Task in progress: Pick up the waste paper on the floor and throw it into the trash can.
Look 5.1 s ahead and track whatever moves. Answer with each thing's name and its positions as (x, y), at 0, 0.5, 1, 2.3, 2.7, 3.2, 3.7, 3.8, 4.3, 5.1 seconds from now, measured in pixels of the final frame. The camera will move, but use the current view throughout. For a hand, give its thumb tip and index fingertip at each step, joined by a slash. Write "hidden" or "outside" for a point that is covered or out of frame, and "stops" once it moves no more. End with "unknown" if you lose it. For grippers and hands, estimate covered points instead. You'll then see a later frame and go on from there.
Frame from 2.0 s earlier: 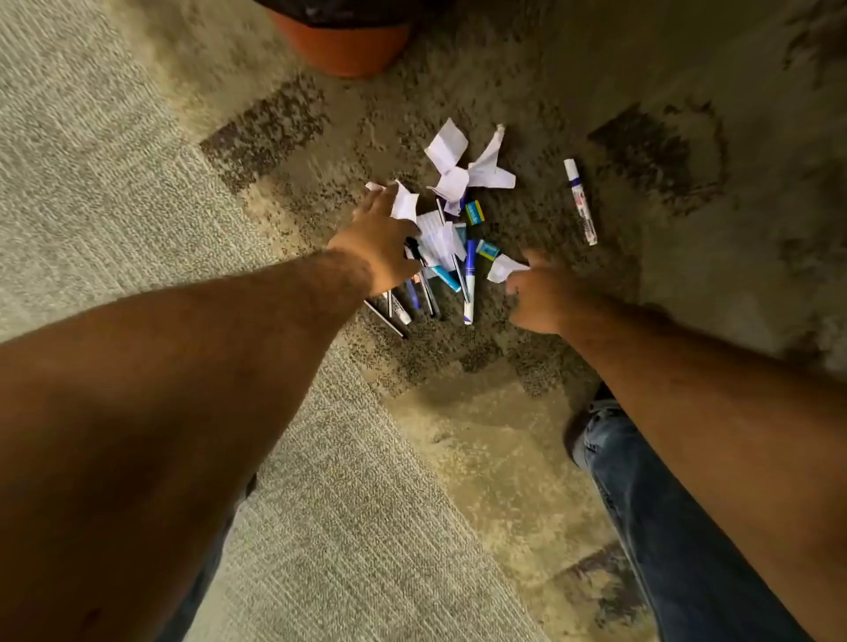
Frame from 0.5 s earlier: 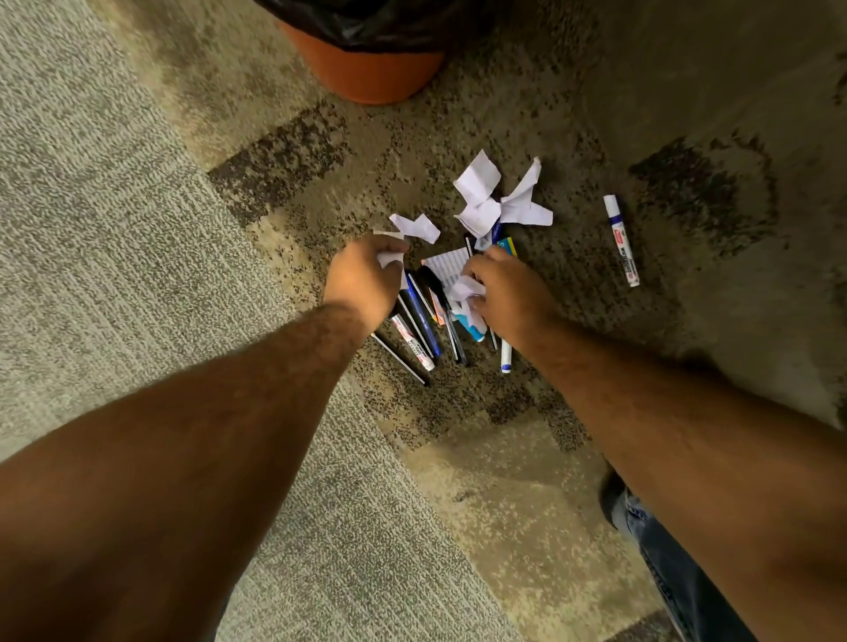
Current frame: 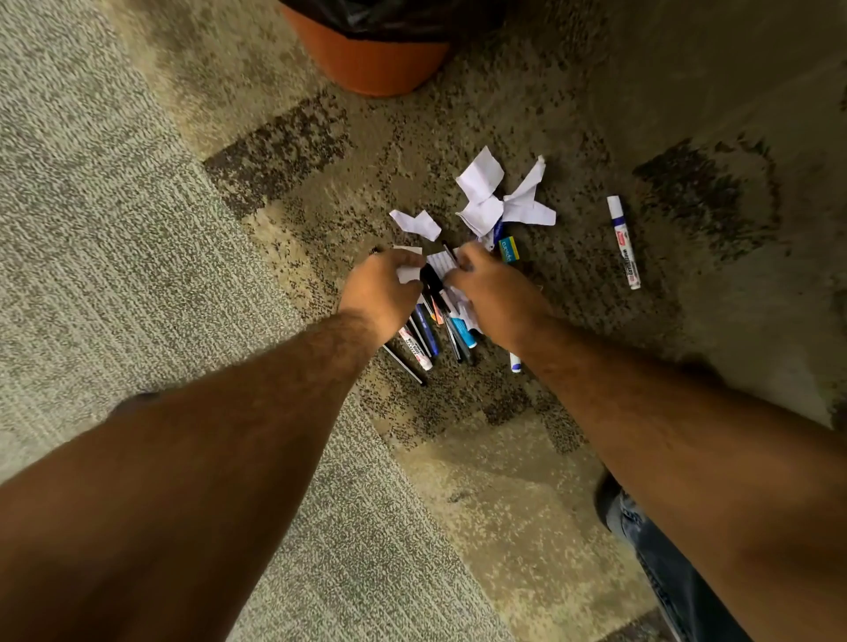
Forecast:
small white paper scrap: (464, 311) (473, 321) hidden (544, 253) (549, 237) (511, 229) (503, 224) (499, 215) (530, 198) outside
torn white paper scrap: (408, 265) (411, 280) hidden hidden hidden hidden hidden hidden (441, 204) outside
square white paper scrap: (480, 173) (480, 173) (480, 173) (480, 173) (480, 173) (471, 167) (477, 174) (482, 172) (514, 140) outside
crumpled white paper scrap: (482, 214) (482, 214) (482, 214) hidden (463, 209) (463, 205) (452, 202) (453, 205) (459, 171) outside
pointed white paper scrap: (528, 200) (528, 200) (528, 200) (520, 200) (552, 191) hidden hidden hidden hidden hidden
long dark striped pencil: hidden (451, 270) (459, 268) (483, 289) stops
left hand: (412, 281)/(423, 261) (412, 296)/(423, 278) (425, 286)/(438, 268) (463, 229)/(498, 210) (440, 218)/(446, 209) (449, 210)/(444, 173) (452, 217)/(428, 178) (452, 216)/(432, 186) (455, 175)/(438, 165) outside
right hand: (460, 294)/(452, 277) (470, 302)/(474, 301) (474, 336)/(449, 301) (534, 216)/(523, 185) (547, 220)/(551, 213) (511, 197)/(485, 170) (509, 188)/(494, 182) (512, 185)/(501, 180) (512, 183)/(517, 141) outside

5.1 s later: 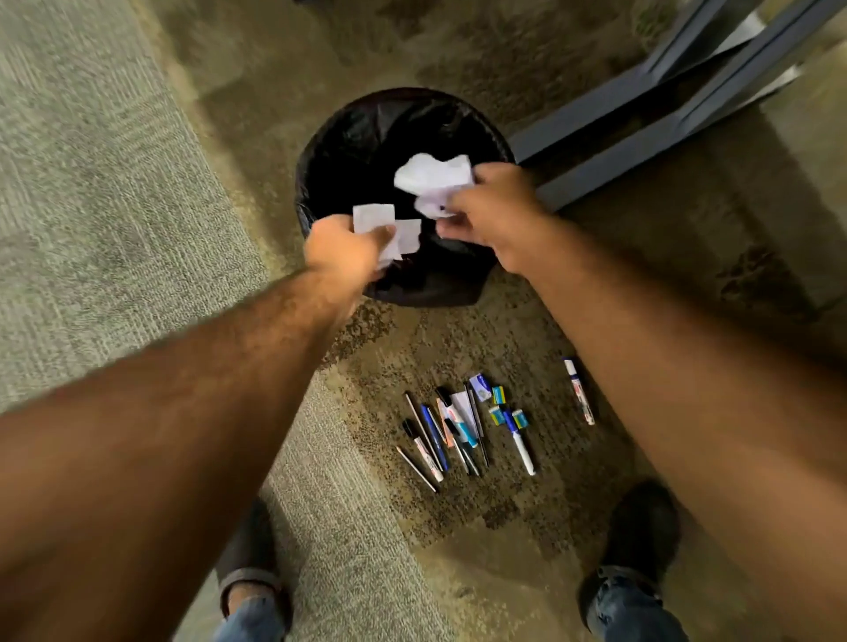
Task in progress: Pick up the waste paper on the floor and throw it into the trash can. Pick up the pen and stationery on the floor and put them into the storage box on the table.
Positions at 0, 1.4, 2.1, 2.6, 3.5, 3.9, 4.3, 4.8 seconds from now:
white marker with blue band: (580, 390) (554, 393) (517, 444) (463, 420) (433, 444) (424, 452) (421, 440) (415, 425)
white marker with blue cap: (519, 442) (519, 442) (502, 439) (403, 423) (361, 413) (376, 426) (371, 413) (357, 411)
teal and white marker with black cap: (458, 418) (458, 418) (458, 418) (444, 411) (362, 443) (372, 458) (367, 446) (367, 448)
white marker with black cap: (423, 451) (423, 451) (423, 451) (423, 451) (423, 451) (409, 457) (380, 459) (372, 457)
black and silver pencil: (423, 429) (423, 429) (423, 429) (423, 429) (423, 429) (423, 429) (423, 429) (401, 438)
left hand: (385, 226)/(381, 230) (421, 434)/(415, 440) (438, 456)/(438, 452) (401, 435)/(405, 431) (374, 420)/(376, 432) (391, 446)/(395, 445) (383, 433)/(386, 435) (390, 435)/(384, 437)
right hand: (443, 212)/(439, 198) (560, 405)/(564, 395) (497, 461)/(506, 457) (457, 428)/(458, 430) (431, 455)/(440, 452) (426, 467)/(437, 460) (414, 450)/(422, 446) (406, 443)/(414, 442)

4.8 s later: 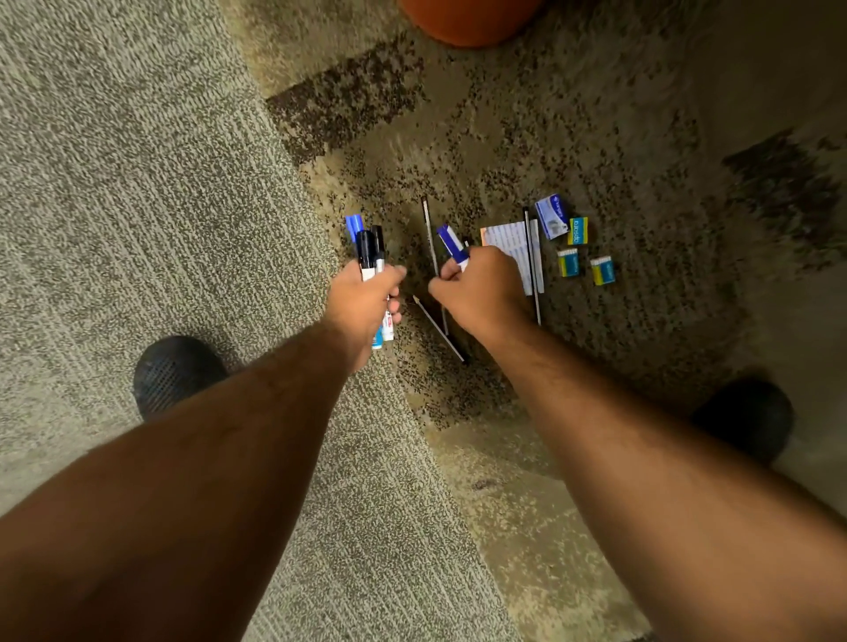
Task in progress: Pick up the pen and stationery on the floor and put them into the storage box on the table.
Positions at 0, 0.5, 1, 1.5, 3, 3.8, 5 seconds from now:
white marker with blue band: (455, 249) (496, 272) (482, 257) (519, 230) (502, 251) outside hidden
white marker with blue cap: (356, 233) (365, 230) (390, 249) (396, 229) (368, 213) (427, 4) hidden
teal and white marker with black cap: (371, 285) (358, 280) (383, 295) (394, 286) (365, 264) (401, 157) hidden
white marker with black cap: (384, 285) (370, 282) (397, 294) (412, 283) (382, 267) hidden hidden
blue ballpoint pen: (469, 276) (469, 276) (469, 276) (469, 276) (469, 276) (656, 115) hidden
black and silver pencil: (434, 262) (391, 300) (407, 303) (416, 296) (404, 291) (528, 195) hidden
left hand: (407, 273)/(398, 276) (398, 266)/(389, 272) (423, 277)/(411, 285) (439, 270)/(426, 277) (407, 246)/(390, 256) (586, 29)/(599, 26) unknown
right hand: (432, 286)/(444, 286) (481, 297)/(498, 294) (475, 274)/(488, 259) (472, 257)/(476, 257) (473, 285)/(488, 287) (697, 139)/(662, 150) unknown

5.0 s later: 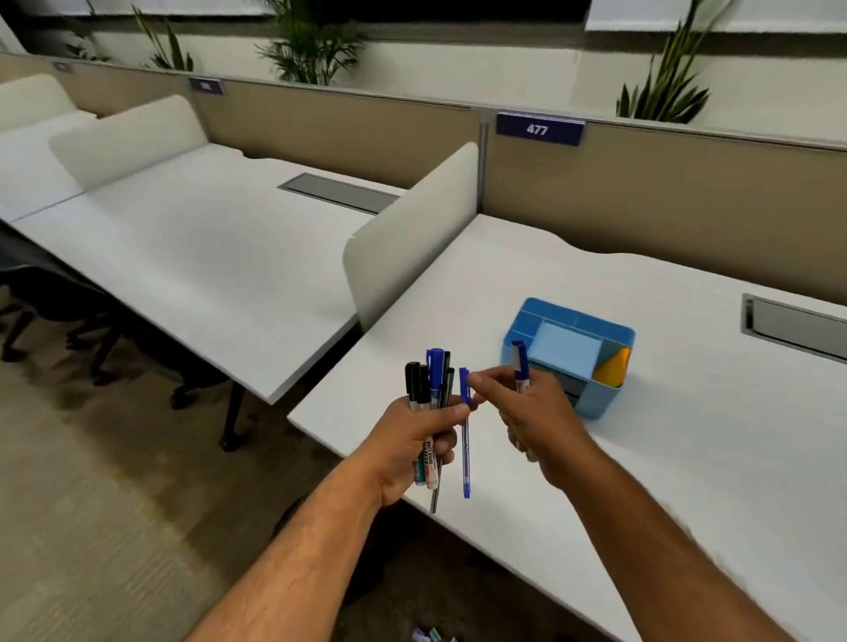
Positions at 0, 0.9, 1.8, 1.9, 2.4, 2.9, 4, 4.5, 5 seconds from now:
white marker with blue band: (523, 375) (639, 288) (620, 303) (621, 297) (631, 308) hidden (636, 317) stops
white marker with blue cap: (435, 375) (490, 336) (515, 307) (510, 314) (540, 318) (603, 327) (615, 323) (645, 288) (620, 318)
teal and white marker with black cap: (417, 421) (482, 392) (519, 360) (517, 366) (538, 350) (593, 338) (601, 342) (582, 358) (576, 349)
white marker with black cap: (427, 430) (487, 384) (521, 345) (519, 351) (537, 360) (581, 354) (591, 357) (572, 363) (566, 352)
blue ballpoint pen: (466, 432) (589, 303) (577, 320) stops
black and silver pencil: (441, 447) (503, 415) (537, 373) (537, 378) (559, 382) (596, 384) (599, 389) (584, 385) (584, 365)
left hand: (473, 410)/(475, 408) (524, 368)/(532, 365) (550, 321)/(551, 330) (543, 331)/(545, 334) (562, 338)/(573, 336) (617, 341)/(619, 347) (633, 345)/(633, 353) (600, 346)/(613, 350) (594, 333)/(598, 332)
right hand: (479, 370)/(477, 384) (616, 290)/(616, 295) (616, 280)/(598, 289) (624, 279)/(605, 287) (624, 305)/(619, 314) (608, 293)/(603, 296) (626, 283)/(621, 288) (669, 261)/(667, 257) (632, 313)/(635, 297)

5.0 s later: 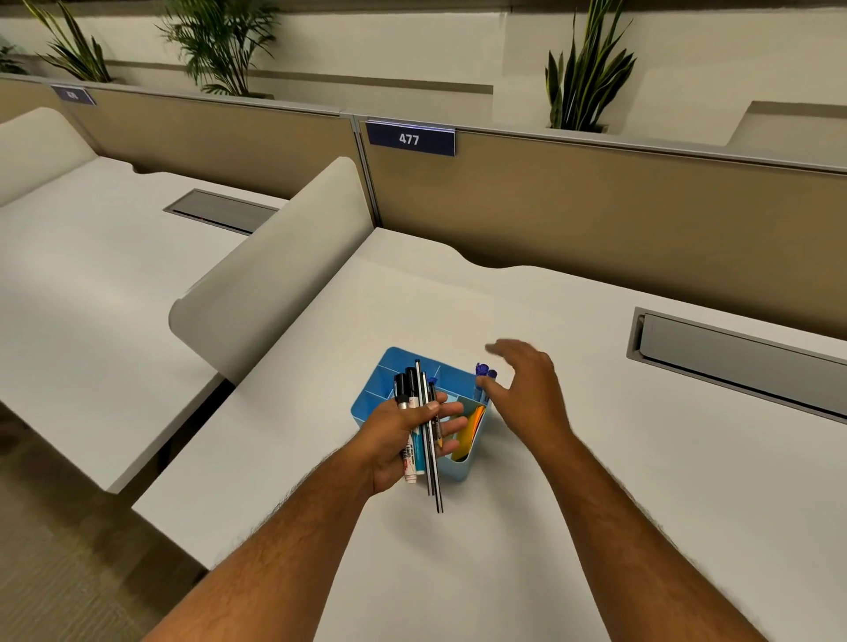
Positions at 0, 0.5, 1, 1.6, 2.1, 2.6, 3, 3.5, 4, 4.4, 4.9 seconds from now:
teal and white marker with black cap: (416, 424) (404, 418) (387, 422) (360, 419) (312, 418) (294, 431) (326, 411) (345, 395) (390, 435) (425, 446) (469, 390)
white marker with black cap: (405, 429) (395, 427) (377, 432) (349, 428) (302, 431) (286, 443) (318, 423) (338, 407) (380, 438) (410, 455) (467, 368)
black and silver pencil: (430, 437) (419, 427) (405, 423) (374, 414) (398, 342) (393, 349) (374, 359) stops
long dark striped pencil: hidden hidden hidden hidden (404, 345) (396, 354) (388, 370) (395, 368) (402, 365) stops
left hand: (434, 404)/(444, 398) (421, 398)/(430, 392) (401, 404)/(412, 399) (373, 402)/(386, 395) (322, 403)/(329, 389) (303, 415)/(309, 402) (336, 398)/(341, 384) (355, 382)/(362, 369) (417, 420)/(428, 415) (455, 427)/(467, 429) (457, 381)/(462, 375)
right hand: (481, 373)/(487, 353) (412, 439)/(420, 437) (397, 421)/(393, 422) (368, 420)/(363, 419) (383, 355)/(386, 350) (381, 364)/(384, 359) (381, 388)/(392, 376) (394, 388)/(393, 374) (389, 382)/(391, 373) (436, 395)/(429, 387) (490, 361)/(489, 342)

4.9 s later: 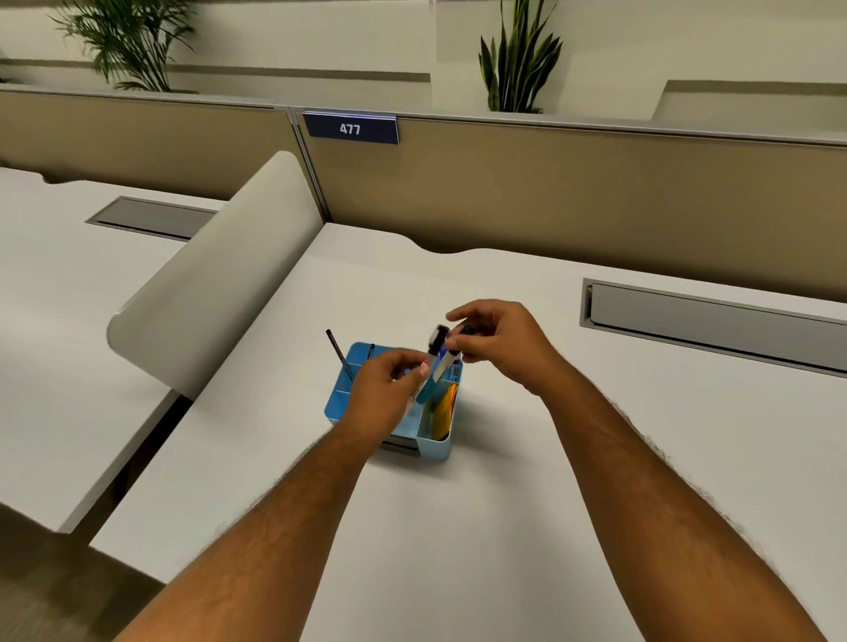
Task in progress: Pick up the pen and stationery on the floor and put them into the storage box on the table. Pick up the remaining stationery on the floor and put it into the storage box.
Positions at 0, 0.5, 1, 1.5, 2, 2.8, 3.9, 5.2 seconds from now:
teal and white marker with black cap: (435, 372) (459, 344) (456, 370) (456, 370) (456, 370) hidden hidden hidden
white marker with black cap: (431, 351) (406, 342) (446, 372) (446, 372) (446, 372) hidden hidden hidden
left hand: (423, 365)/(427, 359) (413, 352)/(403, 346) (410, 370)/(406, 360) (308, 445)/(312, 432) outside outside outside outside
right hand: (453, 341)/(450, 323) (445, 351)/(444, 340) (458, 353)/(455, 339) (400, 446)/(396, 435) outside outside outside outside

